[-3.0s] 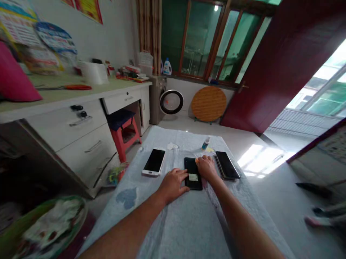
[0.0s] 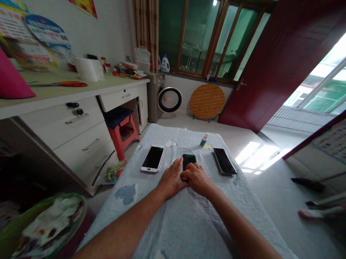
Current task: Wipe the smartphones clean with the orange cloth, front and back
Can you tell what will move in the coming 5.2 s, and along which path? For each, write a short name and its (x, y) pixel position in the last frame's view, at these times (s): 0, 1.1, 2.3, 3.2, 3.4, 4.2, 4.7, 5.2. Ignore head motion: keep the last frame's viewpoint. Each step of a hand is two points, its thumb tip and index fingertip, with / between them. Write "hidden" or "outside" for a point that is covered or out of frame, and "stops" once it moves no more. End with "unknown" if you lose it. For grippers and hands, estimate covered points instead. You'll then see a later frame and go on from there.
orange cloth: hidden hidden (204, 164) (210, 173) stops
left hand: (188, 183)/(184, 159) (189, 184)/(190, 170) (188, 183)/(186, 169) (189, 184)/(187, 173) (188, 183)/(187, 173) (191, 183)/(193, 174) (178, 172)/(184, 166) (177, 173)/(183, 166)
right hand: (185, 180)/(183, 181) (189, 153)/(188, 155) (196, 173)/(197, 173) (190, 168)/(188, 165) (188, 168)/(186, 166) (186, 172)/(188, 167) (187, 175)/(190, 166) (183, 176)/(191, 165)

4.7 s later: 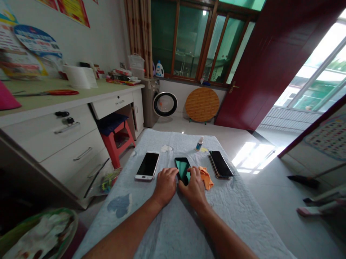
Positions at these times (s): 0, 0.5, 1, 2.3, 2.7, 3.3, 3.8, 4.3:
black smartphone with white sticker: (183, 171) (183, 171) (195, 161) (220, 161) stops
orange cloth: (205, 178) (205, 178) (205, 178) (205, 178) (205, 178) (205, 178) (202, 173) (201, 173)
left hand: (174, 178)/(180, 171) (173, 179)/(179, 172) (173, 174)/(177, 160) (177, 180)/(183, 168) (177, 178)/(182, 167) (156, 162)/(147, 153) (156, 166)/(147, 157) (155, 166)/(146, 157)
right hand: (183, 181)/(186, 171) (180, 181)/(187, 170) (195, 173)/(200, 160) (217, 167)/(227, 161) (217, 168)/(228, 161) (209, 169)/(206, 166) (204, 171)/(203, 168) (201, 173)/(199, 174)

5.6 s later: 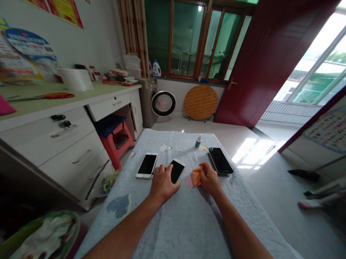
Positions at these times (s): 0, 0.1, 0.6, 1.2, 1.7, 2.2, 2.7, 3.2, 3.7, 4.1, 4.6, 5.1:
orange cloth: (197, 176) (197, 176) (196, 177) (195, 175) (196, 173) (194, 175) (183, 178) (183, 177) (184, 162) (177, 157) (184, 157) (175, 157)
white smartphone: (174, 175) (173, 175) (173, 175) (174, 177) (178, 173) (178, 173) (180, 173) stops
left hand: (176, 181)/(172, 165) (176, 181)/(172, 166) (179, 185)/(173, 169) (173, 198)/(174, 172) (180, 190)/(177, 170) (180, 188)/(176, 170) (180, 188)/(179, 173) stops
right hand: (201, 170)/(199, 167) (202, 171)/(200, 166) (196, 175)/(195, 173) (195, 179)/(197, 180) (200, 172)/(198, 168) (197, 175)/(196, 177) (185, 180)/(182, 182) (186, 178)/(182, 180) (187, 163)/(183, 164) (180, 157)/(177, 158) (187, 157)/(184, 157) (178, 156)/(175, 158)

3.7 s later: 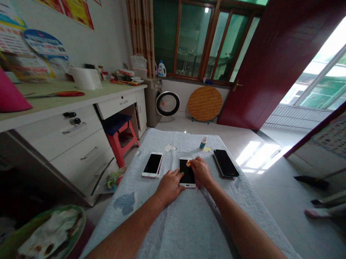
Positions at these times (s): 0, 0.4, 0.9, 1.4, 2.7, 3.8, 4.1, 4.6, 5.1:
orange cloth: (189, 163) (182, 157) (189, 158) (180, 158) (192, 185) (196, 186) (193, 183) (189, 165) (183, 157)
right hand: (192, 164)/(188, 165) (185, 157)/(182, 158) (192, 158)/(188, 158) (183, 157)/(180, 158) (198, 185)/(191, 184) (201, 187)/(195, 187) (196, 186)/(192, 185) (191, 166)/(189, 164) (184, 158)/(183, 156)

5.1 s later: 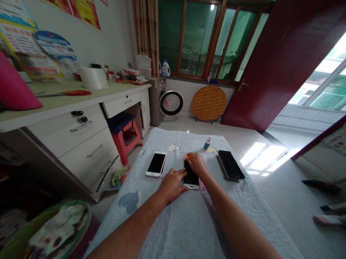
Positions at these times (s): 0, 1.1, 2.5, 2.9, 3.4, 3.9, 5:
orange cloth: (187, 158) (188, 156) (205, 186) (205, 189) (198, 158) (187, 156) hidden
right hand: (188, 158)/(187, 156) (190, 156)/(187, 157) (202, 179)/(200, 181) (203, 181)/(201, 181) (199, 158)/(197, 159) (189, 155)/(186, 157) (183, 159)/(183, 161)

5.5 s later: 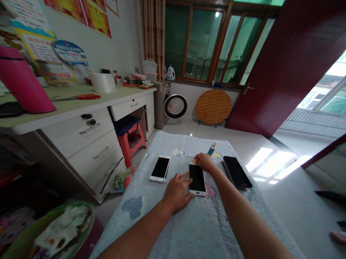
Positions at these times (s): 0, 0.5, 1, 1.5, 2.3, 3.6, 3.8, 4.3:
orange cloth: (196, 160) (205, 170) (205, 191) (199, 174) (194, 162) (190, 161) (190, 161) (203, 164)
right hand: (198, 160)/(195, 160) (205, 170)/(204, 172) (207, 190)/(206, 193) (201, 174)/(198, 175) (197, 162)/(194, 162) (191, 161)/(188, 162) (191, 161)/(189, 161) (206, 163)/(203, 164)

